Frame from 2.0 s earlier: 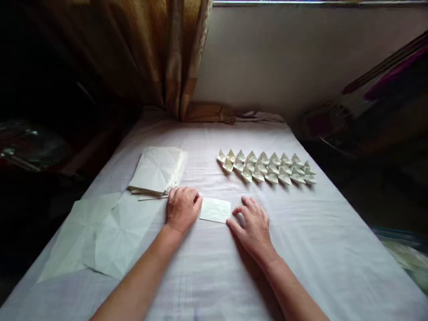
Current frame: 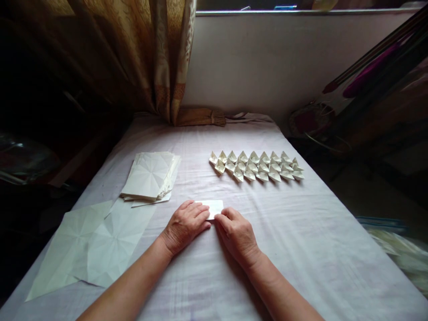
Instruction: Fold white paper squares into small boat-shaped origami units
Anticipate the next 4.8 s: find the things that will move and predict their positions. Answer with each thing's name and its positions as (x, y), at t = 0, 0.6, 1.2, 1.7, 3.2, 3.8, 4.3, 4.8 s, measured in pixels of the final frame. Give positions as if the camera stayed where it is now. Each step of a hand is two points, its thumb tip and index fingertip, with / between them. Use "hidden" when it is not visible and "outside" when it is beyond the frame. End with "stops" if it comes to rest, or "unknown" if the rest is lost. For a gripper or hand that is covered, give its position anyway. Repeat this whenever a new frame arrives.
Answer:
small folded white paper: (210, 210) (212, 221) (215, 219) stops
left hand: (211, 221)/(209, 215) (207, 230)/(208, 232) (207, 219)/(207, 213) (208, 219)/(210, 214) (214, 233)/(219, 219) (216, 244)/(220, 223) (204, 244)/(208, 225) (205, 244)/(209, 225)
right hand: (221, 218)/(217, 223) (224, 230)/(215, 228) (224, 220)/(224, 227) (224, 217)/(225, 225) (223, 218)/(222, 213) (225, 220)/(224, 213) (225, 220)/(223, 209) (220, 248)/(213, 222)

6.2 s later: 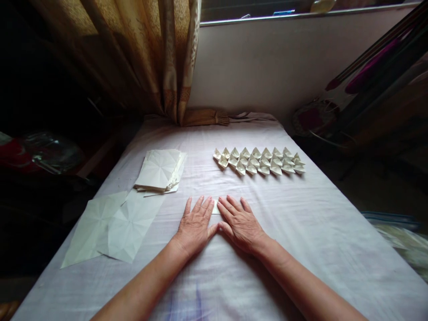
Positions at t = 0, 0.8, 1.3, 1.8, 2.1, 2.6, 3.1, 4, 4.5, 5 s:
right hand: (218, 222)/(216, 204) (226, 220)/(223, 204) (220, 221)/(219, 205) (224, 219)/(222, 205) (225, 215)/(223, 204) (227, 211)/(222, 203) stops

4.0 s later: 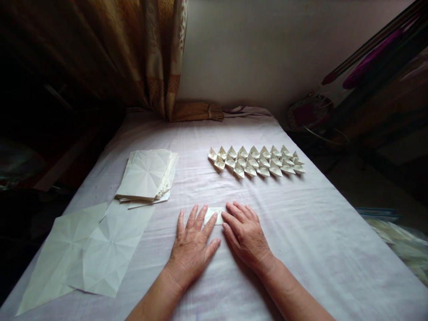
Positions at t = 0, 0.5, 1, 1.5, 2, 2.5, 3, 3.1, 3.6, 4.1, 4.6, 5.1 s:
left hand: (218, 238)/(217, 215) (216, 237)/(217, 215) (216, 237)/(217, 215) (216, 237)/(217, 216) (215, 237)/(214, 213) (201, 225)/(207, 217) (197, 226)/(207, 224) (197, 227)/(207, 222) (207, 233)/(212, 229) (213, 225)/(211, 226) stops
right hand: (227, 223)/(221, 214) (226, 223)/(220, 214) (228, 222)/(221, 217) (228, 223)/(222, 217) (222, 219)/(222, 209) (228, 226)/(223, 227) (218, 232)/(217, 218) (218, 231)/(217, 219) (222, 226)/(218, 224) (223, 223)/(222, 223) (228, 226)/(220, 218) (222, 220)/(222, 223)

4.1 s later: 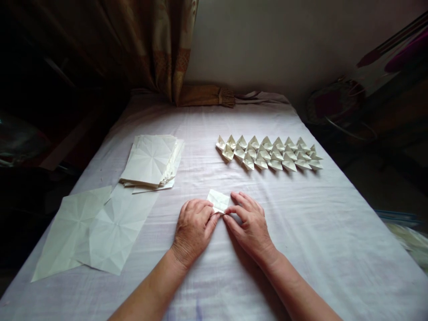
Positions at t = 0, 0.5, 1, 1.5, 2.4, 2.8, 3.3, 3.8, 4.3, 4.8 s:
left hand: (217, 215)/(215, 216) (216, 212)/(215, 216) (216, 213)/(215, 216) (213, 212)/(211, 218) (213, 210)/(211, 217) (214, 210)/(212, 217) (213, 211)/(211, 217) (213, 211)/(211, 215) (213, 211)/(212, 211) (208, 215)/(208, 216)

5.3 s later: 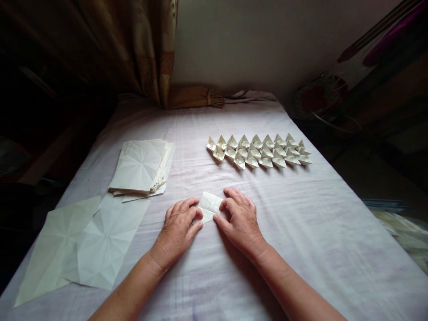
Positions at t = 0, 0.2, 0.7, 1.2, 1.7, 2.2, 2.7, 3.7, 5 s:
small folded white paper: (209, 207) (209, 207) (210, 206) (207, 213) (198, 215) (197, 213) stops
left hand: (197, 222)/(200, 221) (196, 224)/(199, 221) (207, 216)/(203, 220) (193, 217)/(199, 215) (190, 234)/(202, 227) (188, 235)/(201, 227) (189, 233)/(200, 228) (192, 234)/(204, 225) (193, 233)/(204, 223)
right hand: (217, 214)/(220, 212) (217, 215)/(220, 211) (230, 218)/(217, 205) (217, 219)/(210, 220) (211, 220)/(209, 223) (207, 212)/(209, 216) (208, 210)/(209, 216) (208, 211)/(209, 216) (207, 214)/(207, 207)

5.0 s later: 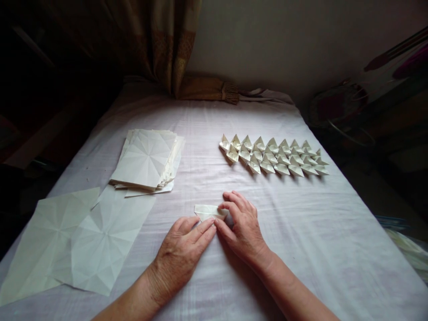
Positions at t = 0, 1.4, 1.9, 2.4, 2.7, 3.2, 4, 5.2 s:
small folded white paper: (208, 214) (210, 214) (213, 216) (217, 219) (218, 219) (216, 223) (220, 219) (214, 217)
left hand: (204, 239)/(216, 228) (216, 238)/(217, 234) (215, 233)/(217, 230) (220, 237)/(216, 231) (213, 232)/(214, 235) (208, 224)/(213, 225) (212, 232)/(216, 218) (214, 231)/(218, 219)
right hand: (218, 218)/(219, 210) (224, 216)/(224, 210) (229, 221)/(227, 218) (231, 219)/(226, 218) (231, 218)/(225, 217) (231, 215)/(224, 213) (237, 224)/(229, 219) (225, 223)/(218, 222)

